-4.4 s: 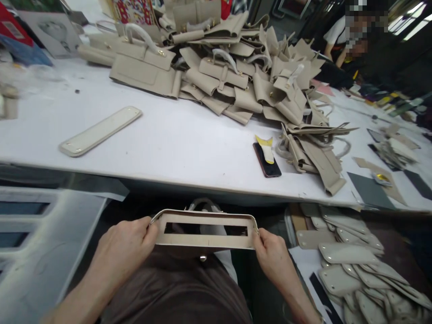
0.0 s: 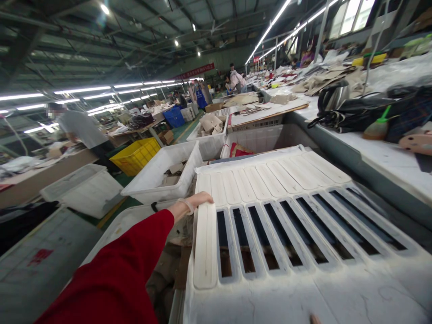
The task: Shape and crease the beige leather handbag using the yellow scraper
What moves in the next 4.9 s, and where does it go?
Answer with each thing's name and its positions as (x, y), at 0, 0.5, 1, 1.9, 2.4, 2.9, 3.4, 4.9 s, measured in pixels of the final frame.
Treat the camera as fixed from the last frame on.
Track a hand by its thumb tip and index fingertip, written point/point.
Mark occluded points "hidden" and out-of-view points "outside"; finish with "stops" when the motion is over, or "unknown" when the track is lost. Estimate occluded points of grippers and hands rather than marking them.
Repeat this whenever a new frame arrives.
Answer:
cream oblong base panel: (205, 245) (206, 247) (210, 190) hidden hidden hidden hidden hidden
left hand: (216, 201)/(213, 203) (208, 240)/(202, 246) (209, 193)/(207, 194) unknown

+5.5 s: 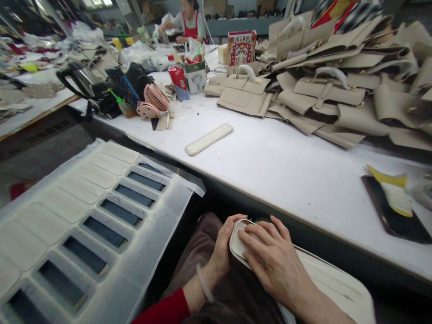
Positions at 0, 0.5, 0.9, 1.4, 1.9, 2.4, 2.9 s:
beige leather handbag: (297, 281) (301, 286) (305, 285) (302, 282) (303, 289) (304, 287) (303, 284)
cream oblong base panel: (300, 275) (306, 280) (308, 281) (304, 278) (306, 281) stops
left hand: (230, 223)/(242, 220) (231, 223)/(242, 220) (236, 225)/(246, 221) (241, 228)/(239, 234) (234, 231)/(228, 242) (233, 228)/(240, 228) (235, 229)/(245, 223)

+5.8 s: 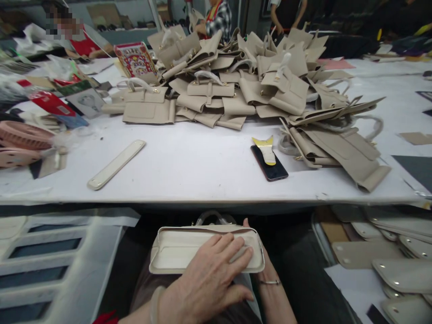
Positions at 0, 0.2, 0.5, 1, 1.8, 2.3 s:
beige leather handbag: (207, 250) (203, 253) (202, 250) (199, 252) (205, 259) (204, 259)
cream oblong base panel: (205, 252) (203, 256) (198, 254) (198, 258) (205, 257) (204, 256)
left hand: (255, 305)/(255, 255) (254, 310)/(249, 259) (253, 306)/(243, 263) (239, 239)/(247, 238) (245, 234)/(255, 241) (244, 235)/(255, 240)

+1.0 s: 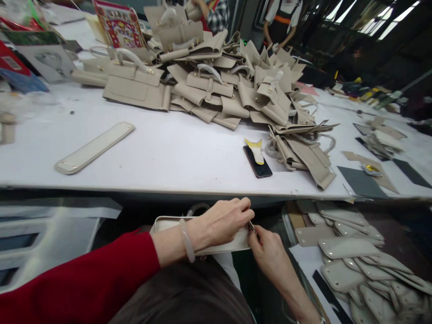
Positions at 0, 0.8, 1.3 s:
right hand: (250, 229)/(249, 242) (247, 228)/(239, 229) (252, 226)/(239, 226)

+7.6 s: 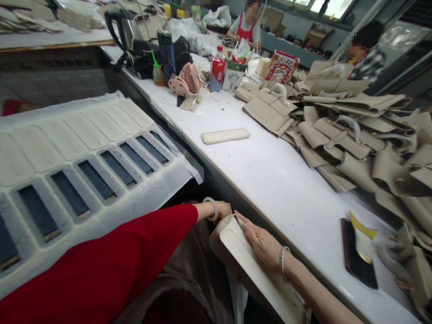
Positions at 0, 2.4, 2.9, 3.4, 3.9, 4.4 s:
beige leather handbag: (257, 274) (261, 266) (263, 271) (268, 277) (267, 276) (265, 273)
left hand: (242, 221)/(235, 221) (294, 319)/(284, 320) (295, 323)/(287, 320) outside outside/(288, 322) (276, 306)/(273, 305)

